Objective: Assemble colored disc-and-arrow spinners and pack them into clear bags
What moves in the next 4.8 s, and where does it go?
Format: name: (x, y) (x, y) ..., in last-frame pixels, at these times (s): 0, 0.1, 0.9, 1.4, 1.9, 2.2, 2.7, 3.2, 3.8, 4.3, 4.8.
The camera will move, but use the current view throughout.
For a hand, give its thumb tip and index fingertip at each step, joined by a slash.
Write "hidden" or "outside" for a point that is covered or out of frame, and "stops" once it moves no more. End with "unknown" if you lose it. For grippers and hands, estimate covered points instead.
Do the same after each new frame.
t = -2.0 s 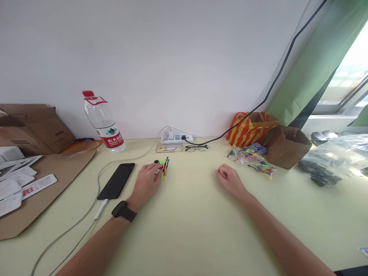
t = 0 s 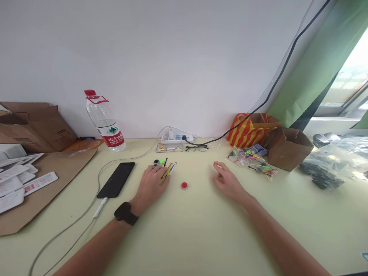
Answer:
red disc: (184, 186) (184, 186) (184, 186) (184, 186) (184, 186) (186, 185) (192, 194) (193, 198) stops
red arrow: hidden hidden (161, 172) (161, 172) (171, 167) (191, 187) (188, 190) (189, 198) (191, 198) stops
left hand: (168, 176)/(170, 172) (168, 176)/(169, 172) (165, 174)/(166, 170) (162, 173)/(163, 174) (165, 170)/(167, 171) (183, 187)/(184, 191) (191, 198)/(196, 190) (191, 200)/(196, 198) (193, 205)/(196, 199) (173, 176)/(175, 176) (163, 173)/(163, 172)
right hand: (214, 178)/(210, 167) (214, 178)/(211, 167) (214, 179)/(210, 165) (214, 179)/(210, 167) (214, 179)/(210, 169) (199, 186)/(194, 182) (194, 189)/(194, 190) (195, 194)/(193, 193) (197, 194)/(195, 194) (208, 175)/(210, 186) (203, 180)/(207, 188)

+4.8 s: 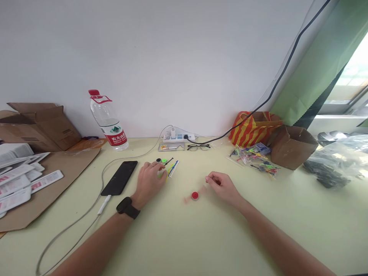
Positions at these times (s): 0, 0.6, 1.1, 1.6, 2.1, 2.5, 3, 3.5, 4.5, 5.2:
red arrow: (195, 195) (195, 195) (195, 195) (195, 195) (195, 195) (195, 195) (195, 195) (195, 195) (212, 176) (211, 179)
green disc: (164, 161) (164, 161) (164, 161) (164, 161) (164, 161) (164, 161) (164, 161) (164, 161) (179, 191) (192, 197)
green arrow: hidden hidden hidden hidden hidden hidden hidden hidden (174, 186) (193, 184)
black arrow: (168, 163) (168, 163) (172, 167) stops
left hand: (165, 171)/(165, 170) (158, 166)/(159, 164) (160, 169)/(164, 168) (156, 166)/(159, 164) (156, 165)/(158, 164) (156, 166)/(159, 164) (154, 165)/(159, 163) (154, 165)/(158, 163) (168, 177)/(172, 182) (183, 185)/(190, 183)
right hand: (206, 178)/(210, 186) (205, 181)/(209, 188) (205, 181)/(208, 188) (205, 182)/(208, 189) (205, 182)/(208, 189) (205, 183)/(208, 190) (205, 183)/(207, 189) (205, 183)/(208, 190) (212, 177)/(211, 172) (195, 199)/(191, 184)

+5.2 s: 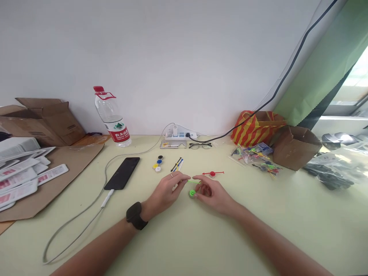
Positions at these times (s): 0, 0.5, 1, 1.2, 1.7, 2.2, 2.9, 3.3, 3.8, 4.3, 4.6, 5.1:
green arrow: (194, 180) (195, 187) (191, 188) (192, 189) (190, 193) (192, 192) stops
yellow arrow: (177, 166) (177, 166) (177, 166) (177, 166) (177, 166) (177, 166) (177, 166) (177, 166) (172, 174) (170, 169) (162, 163) (147, 153)
left hand: (184, 182)/(191, 180) (191, 190)/(196, 188) (192, 192)/(196, 190) (194, 198)/(197, 192) (194, 197)/(196, 194) (193, 195)/(195, 195) (190, 189)/(191, 181) (174, 171)/(178, 168) (176, 175)/(177, 172) (167, 170)/(169, 172) (167, 168)/(168, 169) (150, 156)/(152, 152)
right hand: (195, 195)/(192, 181) (196, 188)/(195, 191) (197, 188)/(197, 189) (197, 190)/(198, 189) (197, 186)/(198, 187) (197, 188)/(199, 189) (203, 181)/(202, 176) (213, 170)/(210, 178) (212, 170)/(211, 179) (212, 170)/(211, 180) (211, 171)/(212, 181) (210, 173)/(209, 182)

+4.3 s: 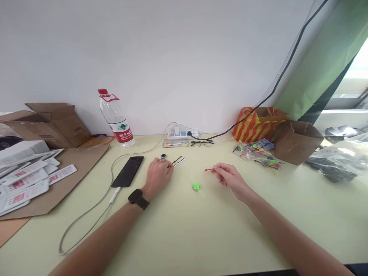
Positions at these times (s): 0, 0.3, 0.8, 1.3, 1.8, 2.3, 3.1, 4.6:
green disc: (196, 187) (196, 187) (196, 187) (196, 187) (196, 187) (209, 185) (217, 175) hidden
green arrow: (196, 186) (196, 186) (196, 186) (196, 186) (196, 186) (206, 184) (217, 174) hidden
yellow disc: (159, 164) (159, 164) (159, 164) (156, 161) (179, 174) (181, 176) (192, 182) (198, 184)
yellow arrow: (174, 165) (166, 159) (151, 150) hidden hidden hidden (185, 170) (197, 183)
left hand: (171, 167)/(172, 169) (170, 165)/(171, 166) (154, 154)/(156, 150) (160, 161)/(159, 161) (185, 174)/(178, 175) (186, 179)/(182, 178) (185, 172)/(189, 168) (193, 184)/(200, 185)
right hand: (214, 165)/(213, 175) (213, 166)/(214, 176) (212, 168)/(212, 177) (209, 172)/(211, 180) (204, 181)/(204, 184) (204, 188)/(200, 190) (200, 197)/(190, 188) (203, 181)/(203, 177)

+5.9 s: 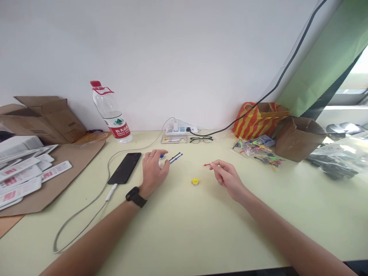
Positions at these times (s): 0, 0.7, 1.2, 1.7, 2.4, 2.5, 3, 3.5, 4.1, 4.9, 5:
yellow disc: (195, 182) (195, 182) (195, 182) (195, 182) (195, 182) (195, 182) (201, 185) (206, 178) (211, 170) stops
yellow arrow: (195, 181) (195, 181) (195, 181) (195, 181) (195, 181) (195, 181) (203, 186) (211, 170) stops
white disc: hidden (165, 166) (180, 174) (180, 174) (180, 174) (180, 174) (180, 174) (192, 183) (195, 184) stops
white arrow: hidden hidden hidden hidden hidden hidden (175, 165) (194, 176) (191, 184) (193, 184) (194, 184)
left hand: (166, 161)/(168, 155) (167, 165)/(172, 159) (170, 165)/(176, 160) (169, 163)/(177, 158) (168, 160)/(171, 160) (168, 160)/(170, 159) (177, 166)/(180, 166) (191, 180)/(195, 182) (194, 187)/(202, 182) (196, 186)/(199, 186) (196, 187)/(199, 188)
right hand: (212, 163)/(212, 171) (210, 166)/(210, 172) (209, 166)/(210, 173) (208, 167)/(209, 174) (205, 173)/(207, 178) (204, 177)/(203, 178) (201, 190)/(196, 190) (202, 180)/(201, 167) (199, 179)/(198, 178) (201, 180)/(201, 178) (202, 181)/(201, 178)

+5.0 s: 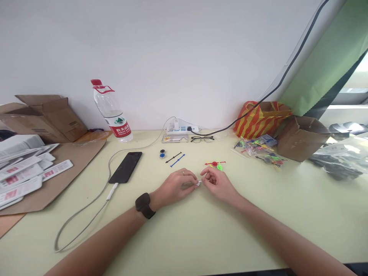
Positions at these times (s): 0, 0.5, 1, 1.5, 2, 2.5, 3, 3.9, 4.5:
blue arrow: (178, 160) (178, 160) (178, 160) (178, 160) (180, 164) (177, 159) (168, 153) (158, 149) (157, 156)
left hand: (197, 186)/(200, 187) (198, 191)/(197, 188) (184, 168)/(187, 166) (175, 165)/(177, 159) (176, 165)/(178, 167) (175, 162)/(176, 163) (171, 157)/(172, 151) (157, 151)/(161, 148) (157, 156)/(159, 154)
right hand: (203, 180)/(202, 178) (203, 183)/(200, 180) (208, 173)/(204, 184) (213, 165)/(213, 174) stops

